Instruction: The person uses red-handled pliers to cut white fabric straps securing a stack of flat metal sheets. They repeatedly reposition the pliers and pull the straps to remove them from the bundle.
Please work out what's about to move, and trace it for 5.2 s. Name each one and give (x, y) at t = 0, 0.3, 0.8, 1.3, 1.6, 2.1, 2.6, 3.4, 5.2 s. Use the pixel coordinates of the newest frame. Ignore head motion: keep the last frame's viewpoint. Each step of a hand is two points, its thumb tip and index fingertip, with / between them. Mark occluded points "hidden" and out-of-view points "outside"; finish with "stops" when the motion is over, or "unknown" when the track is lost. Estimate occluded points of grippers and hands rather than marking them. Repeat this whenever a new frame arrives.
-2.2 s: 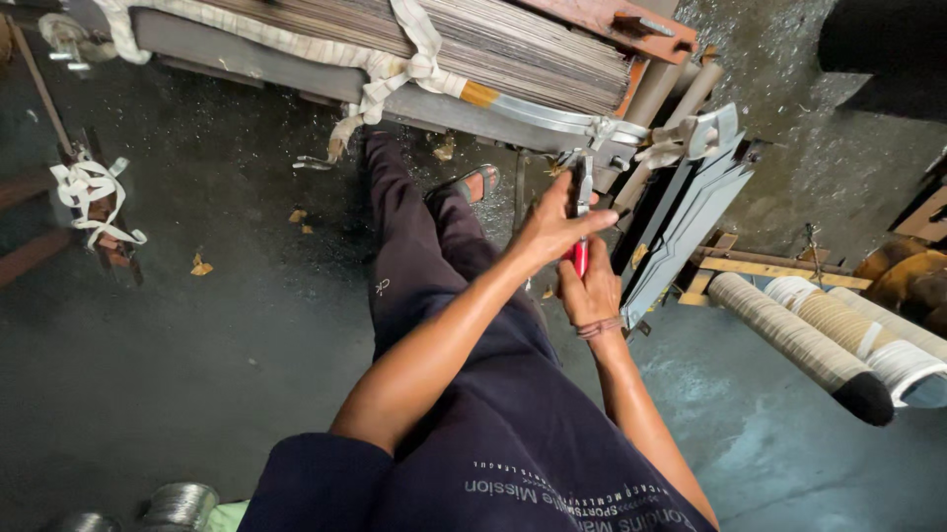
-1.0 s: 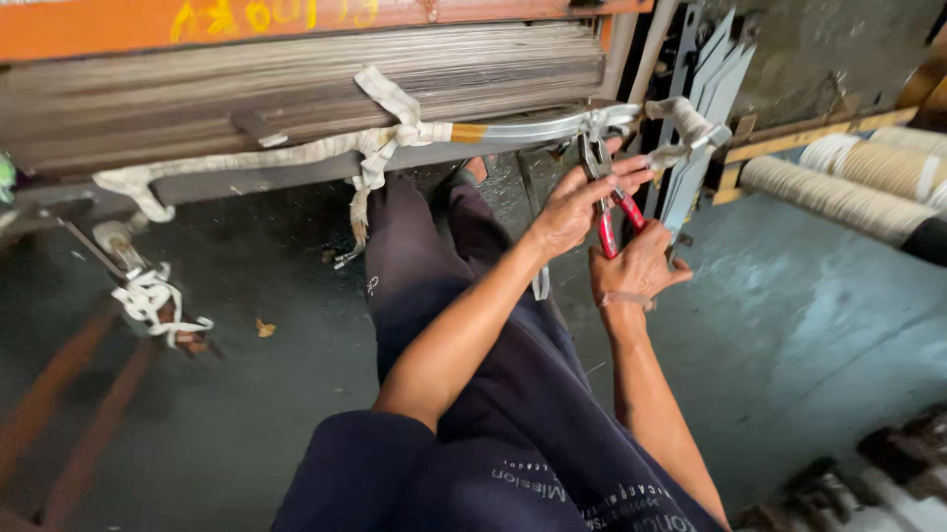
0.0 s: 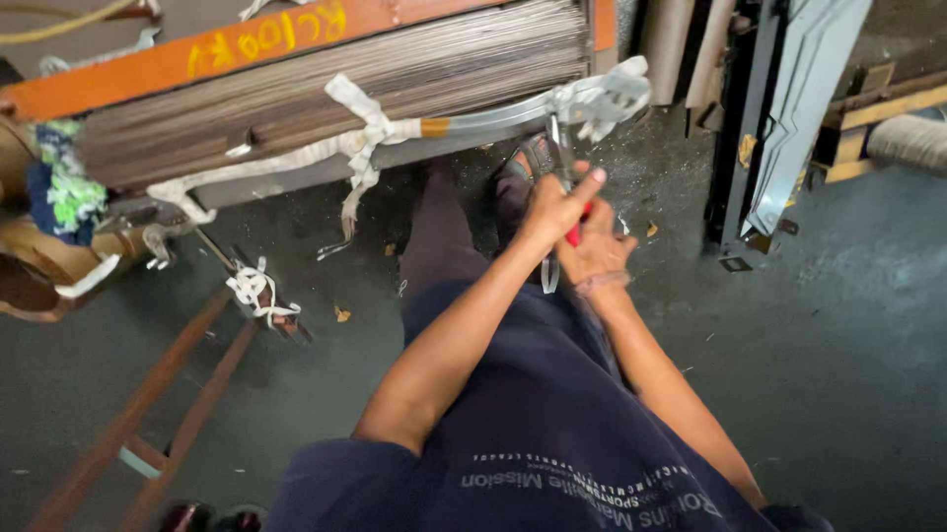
red-handled pliers: (565, 177) (596, 183) (626, 184) (625, 184) (625, 182) (649, 188) (642, 206) (651, 172) (650, 121)
left hand: (601, 172)/(588, 173) (628, 173)/(618, 165) (622, 153)/(604, 121) (621, 152)/(608, 115) (617, 150)/(608, 112) (658, 187)/(646, 174) (655, 177)/(637, 173) (678, 183)/(690, 131) (585, 111)/(584, 114)
right hand: (552, 228)/(585, 201) (590, 227)/(625, 196) (629, 239)/(622, 203) (622, 239)/(625, 208) (610, 236)/(620, 229) (637, 277)/(639, 259) (634, 252)/(630, 250) (653, 229)/(697, 169) (680, 169)/(690, 123)

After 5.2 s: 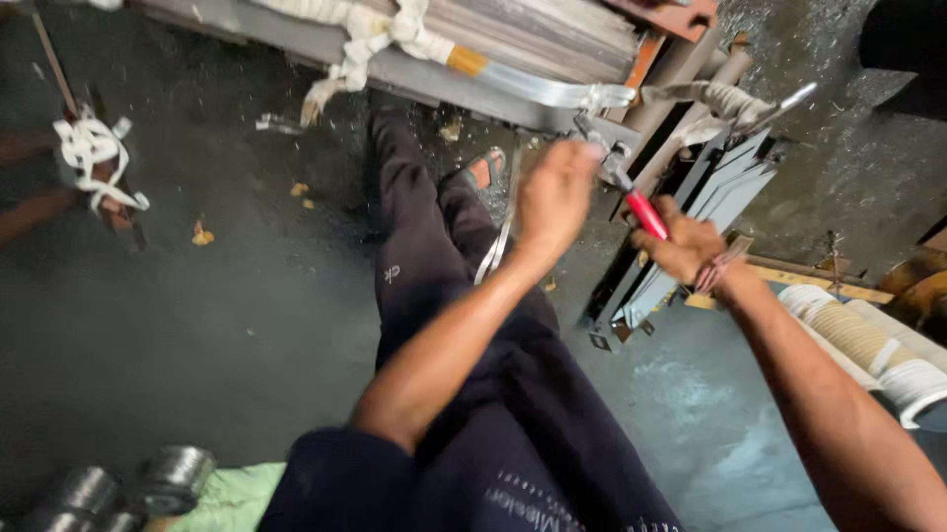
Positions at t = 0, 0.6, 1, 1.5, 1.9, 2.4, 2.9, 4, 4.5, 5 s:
red-handled pliers: (624, 183) (550, 191) (616, 242) (624, 199) (659, 176) (669, 195) (618, 215) (568, 183) (568, 174) (593, 212)
right hand: (632, 235)/(651, 202) (526, 235)/(520, 243) (606, 286)/(617, 262) (611, 256)/(636, 217) (663, 241)/(699, 192) (666, 264)/(706, 234) (610, 290)/(638, 256) (539, 213)/(534, 214) (516, 213)/(533, 223) (573, 254)/(583, 248)

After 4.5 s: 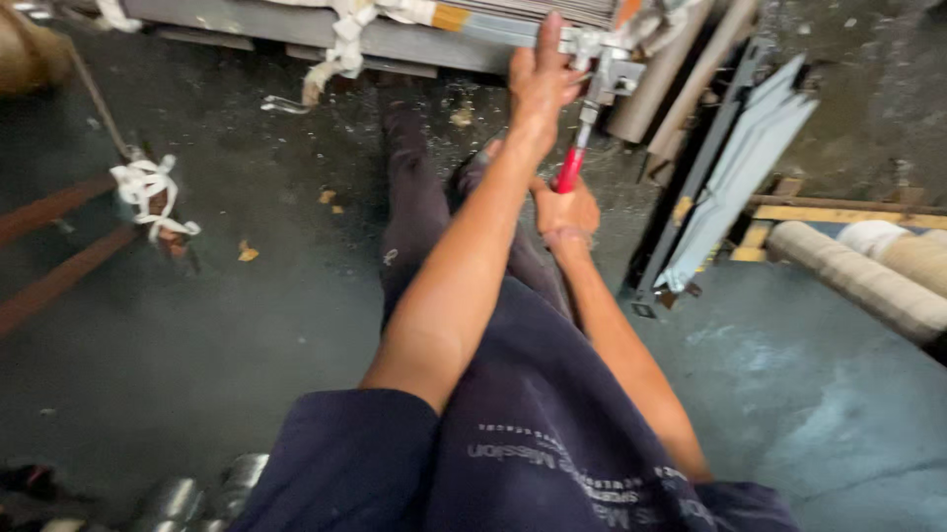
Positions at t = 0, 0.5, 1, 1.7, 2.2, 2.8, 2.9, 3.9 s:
red-handled pliers: (583, 130) (615, 167) (590, 169) (572, 180) (536, 178) (496, 149) (529, 184) (588, 266)
thick metal strap wrapped in white fabric: (515, 33) (534, 21) stops
thin white strap with looped end: (518, 178) (515, 189) (517, 190) (534, 145) (534, 145) (534, 145) (534, 145) (529, 187)
left hand: outside/(561, 30) (559, 56)/(564, 37) (538, 73)/(543, 54) (564, 23)/outside (539, 180)/(542, 167) (486, 171)/(490, 147) (513, 146)/(514, 131) (556, 95)/(562, 108)
right hand: (534, 179)/(553, 187) (600, 212)/(610, 206) (582, 214)/(592, 199) (563, 221)/(575, 202) (519, 210)/(520, 182) (496, 144)/(483, 124) (534, 172)/(521, 154) (601, 254)/(584, 244)

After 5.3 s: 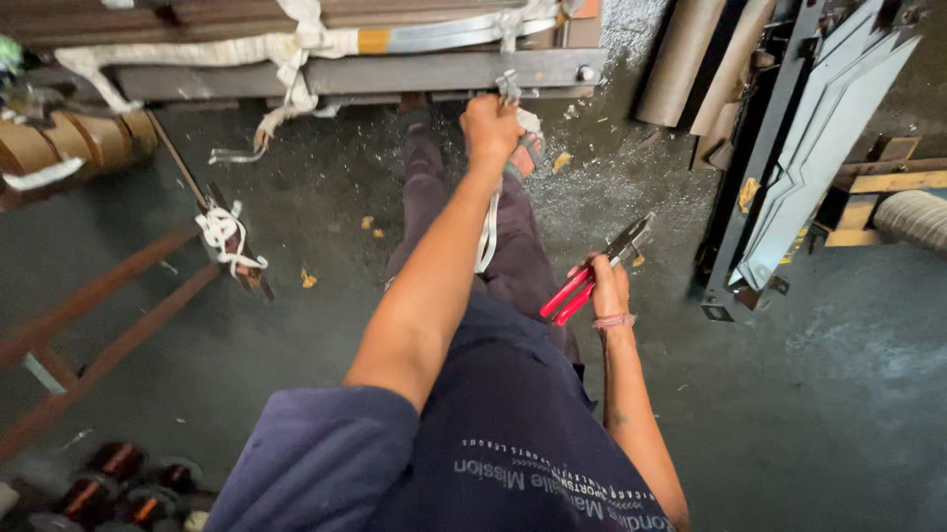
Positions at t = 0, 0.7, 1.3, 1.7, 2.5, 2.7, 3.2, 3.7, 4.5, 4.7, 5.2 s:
red-handled pliers: (598, 269) (576, 277) (596, 261) (595, 254) (583, 191) (570, 197) (581, 159) (565, 203) (542, 117) (557, 20) (554, 40)
thick metal strap wrapped in white fabric: (447, 33) (447, 33) (447, 33) (447, 33) (447, 33) (447, 33) (447, 33) (468, 45) (441, 34) stops
thin white strap with looped end: (491, 207) (519, 108) (511, 126) (496, 238) (486, 173) stops
left hand: (517, 87)/(516, 95) (509, 101)/(492, 93) (509, 88)/(503, 90) (541, 88)/(548, 94) (497, 54)/(493, 15) (493, 47)/(493, 6) (520, 89)/(520, 72) (648, 45)/outside (471, 75)/(467, 49) (423, 200)/(422, 190) (401, 218)/(402, 211)
right hand: (598, 257)/(581, 264) (570, 268)/(561, 273) (594, 252)/(590, 265) (598, 247)/(595, 255) (576, 232)/(578, 239) (567, 234)/(575, 232) (592, 205)/(586, 183) (563, 233)/(559, 218) (522, 151)/(558, 123) (531, 68)/(578, 37) (555, 12)/outside

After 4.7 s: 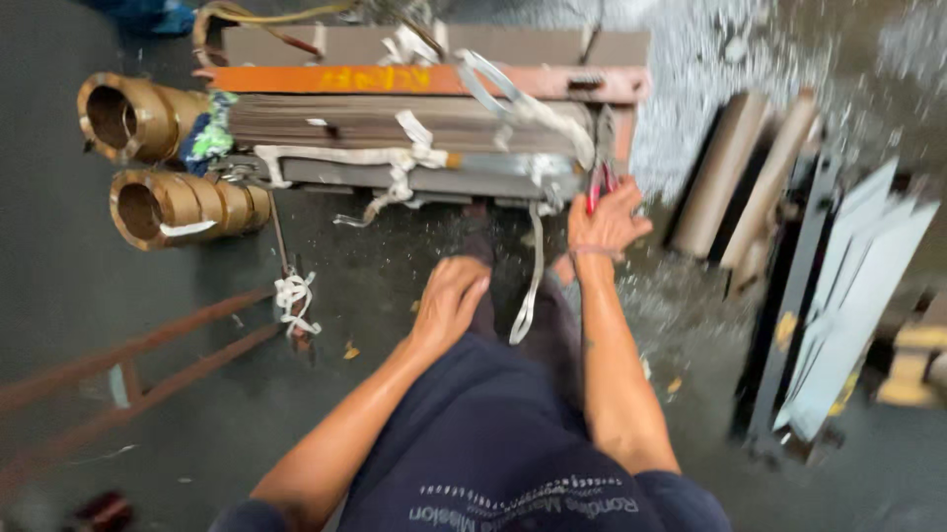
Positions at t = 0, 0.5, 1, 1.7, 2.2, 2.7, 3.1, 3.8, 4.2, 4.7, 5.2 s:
red-handled pliers: (601, 166) (600, 179) (667, 244) (602, 273) (651, 177) (610, 196) (596, 200) stops
flat steel knife blade: (321, 124) (321, 124) (321, 124) (321, 124) (321, 124) (346, 167) (374, 213) (503, 268) (511, 253) (508, 255) (509, 242)
thin white strap with looped end: (534, 269) (534, 269) (534, 269) (534, 269) (534, 269) (534, 269) (534, 269) (547, 290) (551, 288) stops
left hand: (481, 280)/(482, 273) (458, 297)/(460, 292) (519, 257)/(520, 248) (618, 256)/(601, 250) (422, 178)/(421, 174) (339, 137)/(339, 137) (358, 235)/(367, 232) (552, 194)/(593, 170) (556, 202)/(590, 196) stops
right hand: (579, 197)/(618, 179) (601, 161)/(653, 144) (672, 269)/(696, 252) (595, 309)/(636, 290) (637, 192)/(678, 180) (594, 219)/(650, 184) (527, 258)/(514, 256) (546, 241)/(517, 246) (544, 247)/(512, 249) (544, 244)/(511, 249) (551, 232)/(518, 238)

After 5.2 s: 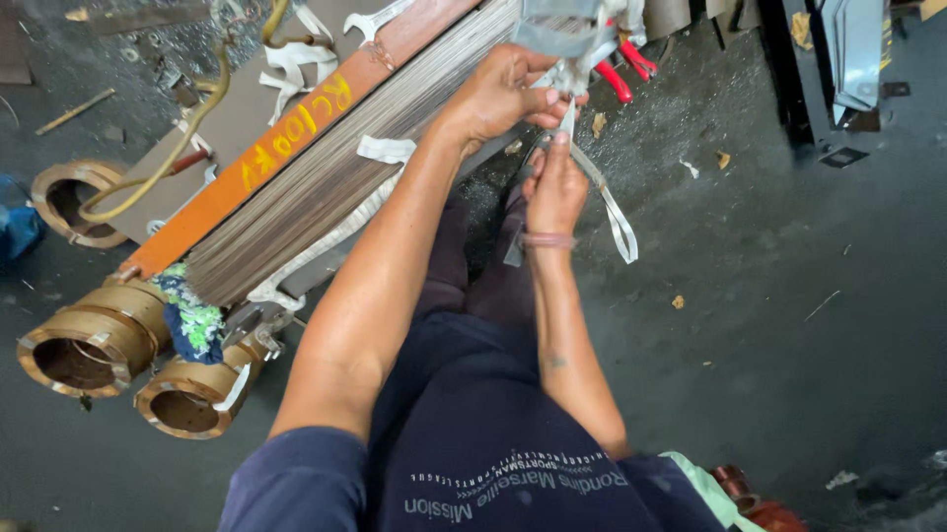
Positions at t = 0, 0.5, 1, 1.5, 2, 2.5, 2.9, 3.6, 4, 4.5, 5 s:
flat steel knife blade: (545, 177) (559, 190) (548, 196) (538, 199) (549, 155) (529, 199) (520, 194) (522, 166) (526, 161) (525, 150) (511, 139)
thin white strap with looped end: (604, 186) (612, 205) (604, 188) (604, 191) (605, 193) (600, 188) (599, 182) (602, 186) (603, 187) (597, 185) (595, 181)
left hand: (558, 95)/(582, 64) (570, 116)/(585, 70) (570, 115)/(587, 76) (570, 114)/(584, 90) (574, 111)/(580, 90) (559, 115)/(559, 87) (546, 119)/(547, 102) (557, 128)/(554, 107) (555, 128)/(547, 111) (551, 112)/(546, 103) (565, 91)/(554, 38)
right hand: (577, 133)/(545, 165) (593, 130)/(561, 163) (573, 148)/(544, 183) (569, 145)/(537, 174) (576, 141)/(546, 171) (552, 148)/(521, 156) (538, 143)/(509, 153) (531, 168)/(494, 189) (534, 166)/(497, 191) (530, 147)/(502, 189) (516, 146)/(484, 177)

